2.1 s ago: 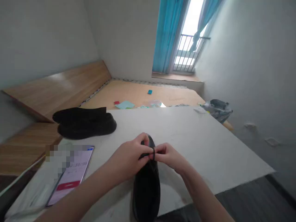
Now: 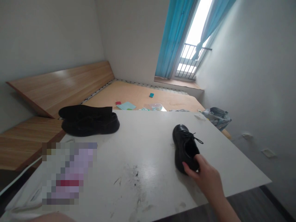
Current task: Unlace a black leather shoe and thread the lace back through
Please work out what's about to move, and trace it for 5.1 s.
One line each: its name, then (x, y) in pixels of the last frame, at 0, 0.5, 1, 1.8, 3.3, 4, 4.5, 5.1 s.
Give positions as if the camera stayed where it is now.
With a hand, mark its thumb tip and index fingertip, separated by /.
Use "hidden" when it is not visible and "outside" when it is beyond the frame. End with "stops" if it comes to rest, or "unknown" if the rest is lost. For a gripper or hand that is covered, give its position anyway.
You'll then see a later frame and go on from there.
black leather shoe: (185, 148) (202, 144) (215, 140) stops
black leather shoe: (91, 126) (91, 126) (90, 126) (122, 129) (144, 176) (146, 176) (150, 173) (149, 174)
black insole: (86, 112) (86, 112) (86, 112) (124, 115) (153, 160) (154, 161) (177, 158) (168, 165)
black shoelace: hidden hidden hidden hidden (190, 136) (182, 151) stops

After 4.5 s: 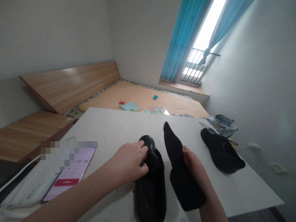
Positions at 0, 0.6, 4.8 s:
black leather shoe: (150, 182) (150, 183) (148, 200)
black insole: (181, 170) (172, 177) hidden
left hand: (144, 165)/(144, 162) (151, 156)/(152, 159) (145, 167)/(152, 165)
right hand: (179, 150)/(174, 151) (161, 190)/(162, 170) unknown

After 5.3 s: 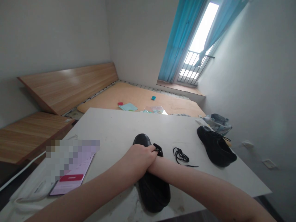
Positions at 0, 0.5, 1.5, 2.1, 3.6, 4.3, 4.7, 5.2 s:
black leather shoe: (151, 182) (148, 180) (156, 172) (147, 160) (146, 171) (146, 171) (146, 171) (145, 173)
black shoelace: (181, 156) (181, 156) (180, 155) (180, 153) (148, 134) (143, 128) (158, 147) (156, 147)
left hand: (147, 159)/(156, 155) (147, 159)/(157, 155) (158, 170)/(155, 161) (160, 180)/(155, 167) (119, 101)/(118, 111) (91, 94)/(86, 100) (145, 134)/(148, 136) (151, 152)/(153, 152)

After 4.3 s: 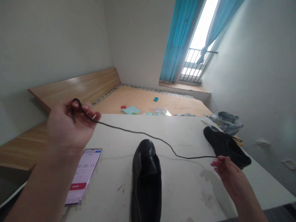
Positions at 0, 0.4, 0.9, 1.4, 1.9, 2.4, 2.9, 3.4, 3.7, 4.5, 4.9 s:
black shoelace: (143, 134) (160, 153) (159, 152) (158, 152) (162, 155) (159, 156) (148, 149) (158, 155) (147, 148) (142, 152) (144, 151)
left hand: (86, 103)/(81, 110) (145, 141)/(149, 143) (152, 159)/(156, 159) (154, 156)/(154, 158) (157, 144)/(158, 147) (154, 143)/(161, 134) (146, 139)/(153, 141) (153, 140)/(157, 144) (141, 145)/(140, 152) (137, 152)/(136, 158) (136, 153)/(140, 152)
right hand: (222, 157)/(218, 158) (177, 158)/(172, 161) (161, 160)/(159, 165) (159, 157)/(158, 162) (165, 147)/(163, 154) (152, 152)/(151, 151) (149, 164)/(149, 168) (153, 139)/(150, 143) (158, 144)/(151, 147) (145, 157)/(142, 159) (143, 156)/(142, 157)

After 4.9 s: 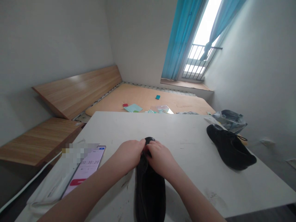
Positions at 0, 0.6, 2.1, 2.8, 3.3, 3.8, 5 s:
black shoelace: (148, 148) (151, 146) (172, 151) (173, 185) (171, 191) hidden (172, 139)
left hand: (140, 150)/(143, 149) (148, 148)/(148, 152) (163, 140)/(171, 141) (150, 145)/(155, 145) (151, 151)/(159, 150) (149, 152)/(158, 152) (162, 139)/(159, 149)
right hand: (147, 154)/(146, 155) (152, 147)/(150, 148) (174, 147)/(172, 167) (202, 205)/outside outside unknown

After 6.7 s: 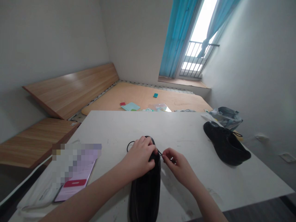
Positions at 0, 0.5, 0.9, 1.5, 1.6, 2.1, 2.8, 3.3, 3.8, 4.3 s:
black shoelace: (159, 152) (160, 153) (160, 153) (159, 152) (159, 153) (166, 154) (163, 162) (146, 137) (142, 136) (144, 152)
left hand: (153, 159)/(156, 156) (157, 158)/(157, 155) (157, 162)/(157, 154) (155, 158)/(154, 159) (155, 156)/(154, 159) (156, 144)/(158, 149) (141, 144)/(142, 146) (140, 136)/(138, 135) (144, 140)/(147, 145) (136, 151)/(133, 159)
right hand: (163, 156)/(163, 159) (163, 158)/(163, 161) (160, 158)/(161, 162) (157, 157)/(160, 162) (158, 156)/(160, 161) (174, 165)/(168, 183) (189, 150)/(180, 157) (129, 185)/(131, 182) (150, 157)/(152, 165) (149, 148)/(153, 151)

